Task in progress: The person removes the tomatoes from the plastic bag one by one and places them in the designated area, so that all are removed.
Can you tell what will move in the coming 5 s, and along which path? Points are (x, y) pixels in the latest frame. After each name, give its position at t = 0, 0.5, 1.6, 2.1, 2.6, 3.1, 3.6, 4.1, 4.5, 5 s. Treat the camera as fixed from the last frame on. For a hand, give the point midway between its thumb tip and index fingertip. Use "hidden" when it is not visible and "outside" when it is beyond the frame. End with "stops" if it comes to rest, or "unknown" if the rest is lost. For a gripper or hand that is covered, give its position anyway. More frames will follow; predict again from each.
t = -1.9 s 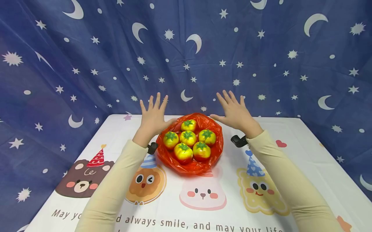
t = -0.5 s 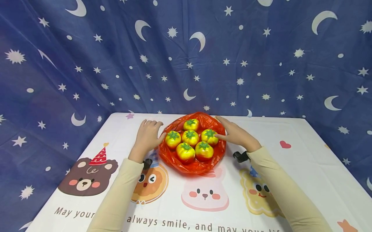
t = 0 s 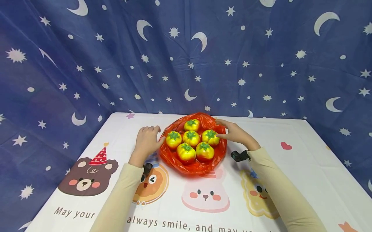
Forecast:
yellow-red tomato: (210, 138) (210, 138) (210, 138) (211, 137) (211, 137) (211, 137) (213, 133) (216, 128) (220, 123) (226, 119)
right hand: (214, 129) (212, 130) (211, 135) (211, 136) (211, 138) (212, 137) (213, 133) (217, 127) (221, 123) (227, 119)

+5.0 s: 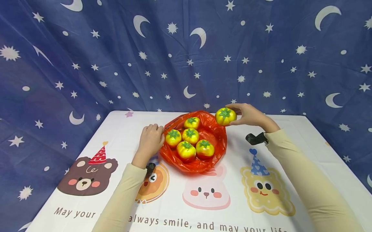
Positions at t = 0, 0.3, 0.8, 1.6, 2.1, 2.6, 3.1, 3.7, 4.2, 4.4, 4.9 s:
yellow-red tomato: (226, 117) (232, 115) (241, 113) (250, 109) (251, 114) (250, 120) (249, 126) (246, 129) stops
right hand: (227, 116) (234, 115) (243, 113) (254, 109) (254, 113) (253, 119) (251, 125) (248, 129) stops

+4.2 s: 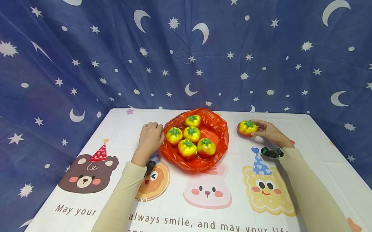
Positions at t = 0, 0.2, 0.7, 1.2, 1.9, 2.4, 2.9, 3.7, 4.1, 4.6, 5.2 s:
right hand: (250, 128) (250, 128) (250, 127) (253, 126) (260, 121) (267, 115) (270, 107) (256, 98) (250, 99) (240, 103) (225, 112)

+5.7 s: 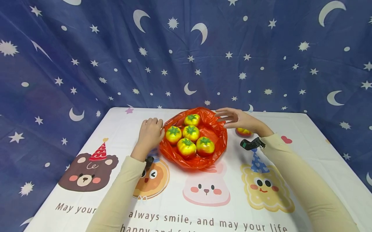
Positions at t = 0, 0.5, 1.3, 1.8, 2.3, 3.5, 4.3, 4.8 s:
right hand: (219, 119) (217, 124) (213, 130) (207, 136) (204, 138) (205, 141) stops

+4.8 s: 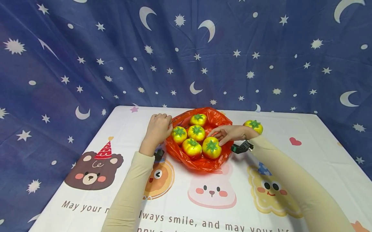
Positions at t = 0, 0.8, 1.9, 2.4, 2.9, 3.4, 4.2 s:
yellow-red tomato: (212, 148) (212, 148) (212, 145) (215, 142) (218, 138) (224, 131) (241, 123)
right hand: (212, 142) (212, 142) (212, 139) (215, 136) (218, 131) (225, 124) (243, 117)

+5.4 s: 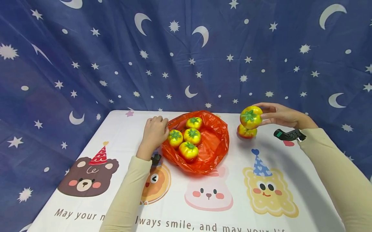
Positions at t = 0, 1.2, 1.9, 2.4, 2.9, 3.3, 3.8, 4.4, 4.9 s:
yellow-red tomato: (251, 117) (267, 121) (270, 125) (269, 129) (268, 131) (267, 133) (268, 133) (270, 134) (272, 135)
right hand: (254, 112) (273, 117) (277, 122) (275, 126) (274, 128) (273, 129) (274, 130) (277, 131) (280, 132)

